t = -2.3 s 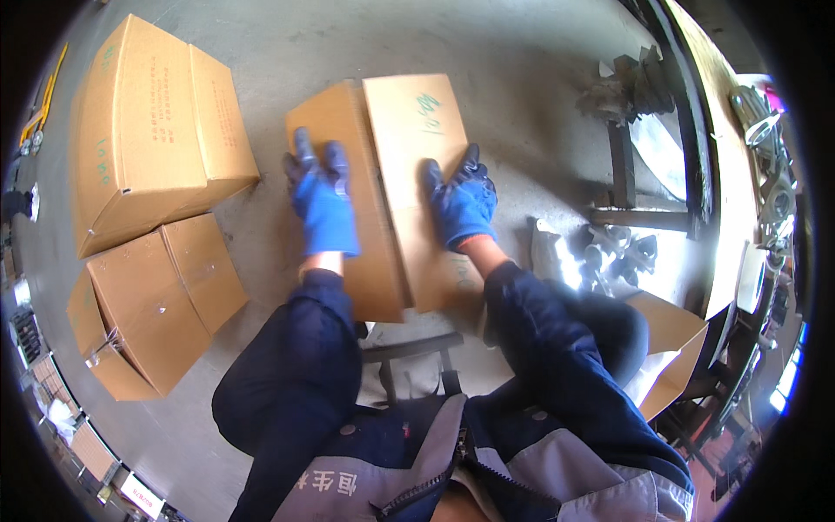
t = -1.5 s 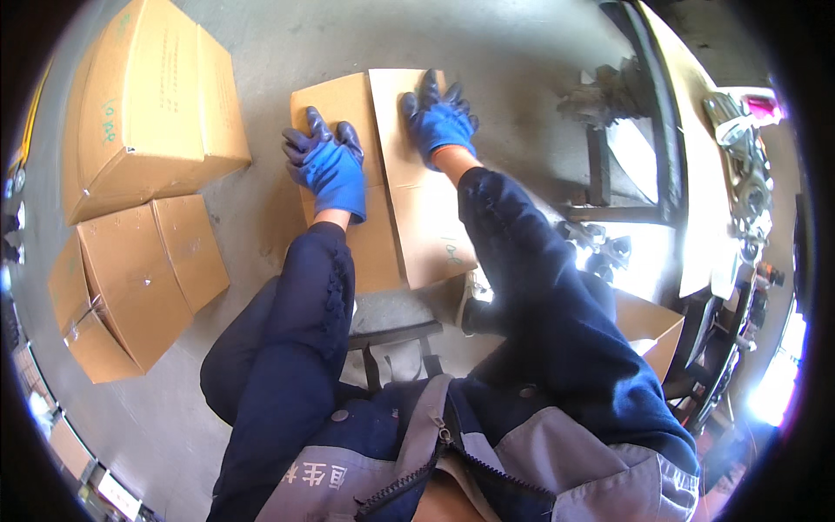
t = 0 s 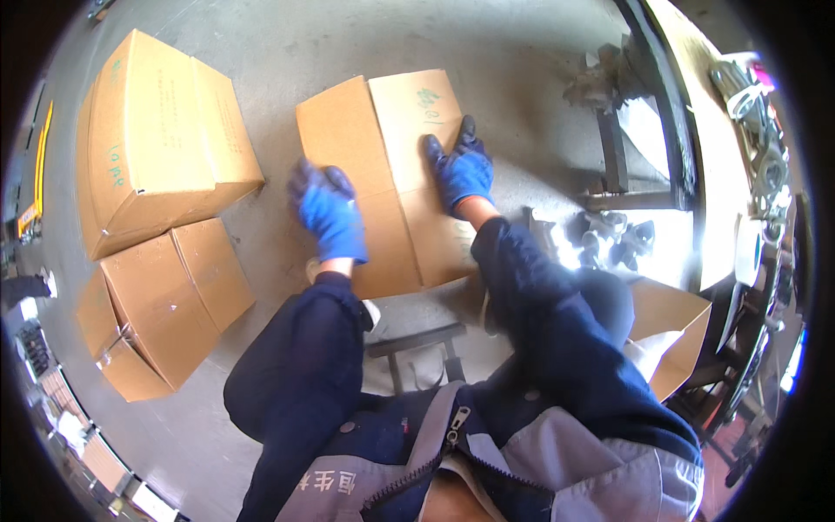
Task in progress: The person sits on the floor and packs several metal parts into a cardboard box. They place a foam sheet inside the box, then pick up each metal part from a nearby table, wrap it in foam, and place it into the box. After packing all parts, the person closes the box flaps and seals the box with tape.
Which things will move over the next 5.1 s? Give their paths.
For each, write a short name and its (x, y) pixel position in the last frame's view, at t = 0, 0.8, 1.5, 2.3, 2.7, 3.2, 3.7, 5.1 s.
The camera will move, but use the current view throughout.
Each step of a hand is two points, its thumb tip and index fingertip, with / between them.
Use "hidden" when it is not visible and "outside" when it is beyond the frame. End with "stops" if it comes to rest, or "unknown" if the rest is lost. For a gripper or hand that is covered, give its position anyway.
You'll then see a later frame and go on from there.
cardboard box with green handwriting: (391, 185) (414, 180) (398, 179) (392, 186) stops
roll of clear packing tape: (749, 252) (749, 252) (746, 232) (337, 134) (375, 126) (375, 135) (378, 137) (376, 92)
thin metal cutting blade: hidden hidden hidden (360, 94) (401, 103) (396, 118) (390, 113) (386, 118)
left hand: (332, 165)/(306, 154) (384, 163)/(353, 136) (408, 192)/(386, 167) (375, 200)/(356, 181) (387, 126)/(355, 82) (386, 137)/(353, 87) (378, 128)/(369, 88) (360, 58)/(379, 73)
right hand: (421, 140)/(467, 120) (454, 161)/(490, 136) (729, 230)/(747, 222) (366, 157)/(369, 143) (376, 172)/(384, 152) (420, 122)/(419, 115) (418, 114)/(409, 108) (383, 138)/(375, 126)

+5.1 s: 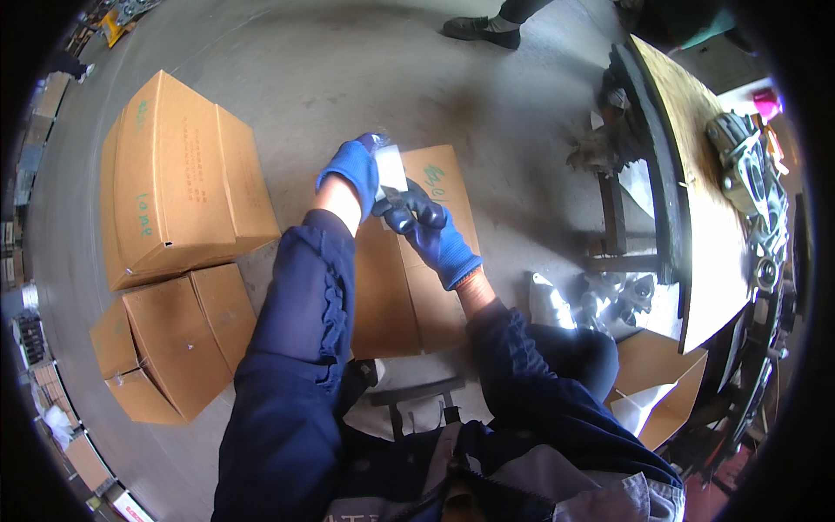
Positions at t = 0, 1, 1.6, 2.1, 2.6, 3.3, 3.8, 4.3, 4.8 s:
roll of clear packing tape: (389, 174) (383, 204) (382, 211) (381, 209) (381, 209) (407, 329) (423, 380) (422, 363) (419, 360)
thin metal cutting blade: (397, 198) (401, 193) (402, 187) (394, 195) (395, 184) (422, 316) (437, 380) (425, 353) (422, 350)
left hand: (374, 134)/(392, 149) (388, 128)/(384, 134) (386, 128)/(381, 136) (384, 167)/(380, 169) (391, 152)/(393, 149) (397, 146)/(386, 141) (369, 140)/(366, 132) (475, 220)/(484, 218) (487, 307)/(480, 302)
right hand: (394, 217)/(387, 206) (394, 207)/(393, 192) (387, 209)/(393, 187) (385, 220)/(386, 181) (382, 212)/(387, 176) (411, 340)/(408, 307) (425, 392)/(422, 373) (415, 362)/(413, 352) (415, 361)/(414, 355)

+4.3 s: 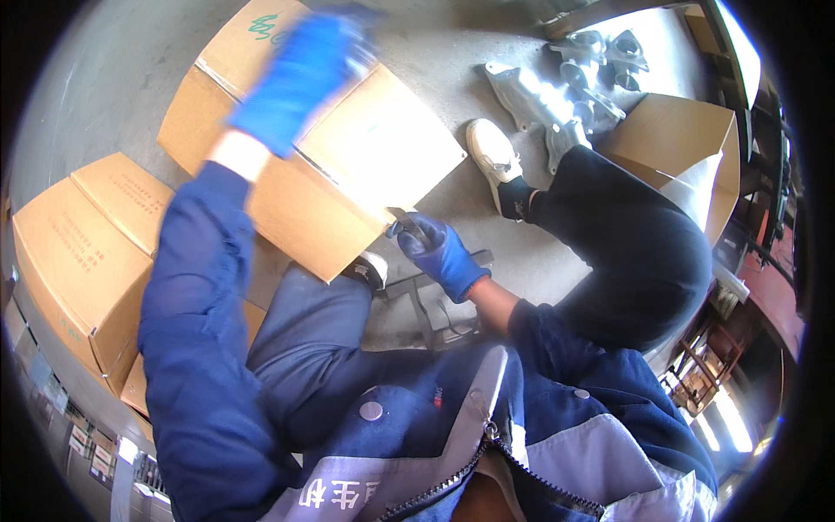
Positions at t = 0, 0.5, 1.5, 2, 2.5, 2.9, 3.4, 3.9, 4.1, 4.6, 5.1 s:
cardboard box with green handwriting: (313, 146) (308, 122) (318, 131) (317, 140) (309, 137) stops
roll of clear packing tape: (410, 238) (407, 235) (413, 235) (408, 229) (401, 225) (417, 209) (439, 204) (439, 212) (437, 209) (428, 239) (425, 233)
thin metal cutting blade: (407, 223) (404, 222) (414, 214) (402, 206) (404, 195) (413, 209) (399, 200) (398, 209) (400, 204) (398, 223) (402, 201)
left hand: (361, 37)/(375, 30) (447, 130)/(435, 129) (342, 98)/(291, 75) (357, 144)/(318, 119) (387, 217)/(334, 226) (403, 200)/(382, 191) (415, 167)/(405, 158) (409, 174)/(405, 166) (408, 193)/(405, 186) (394, 179)/(402, 172) (311, 198)/(300, 203)
right hand: (402, 241)/(392, 231) (402, 239)/(397, 232) (400, 226)/(394, 219) (393, 228)/(386, 219) (397, 220)/(383, 212) (422, 229)/(408, 210) (407, 206)/(398, 199) (412, 211)/(389, 206) (411, 201)/(392, 197) (419, 232)/(407, 214) (398, 217)/(396, 206)

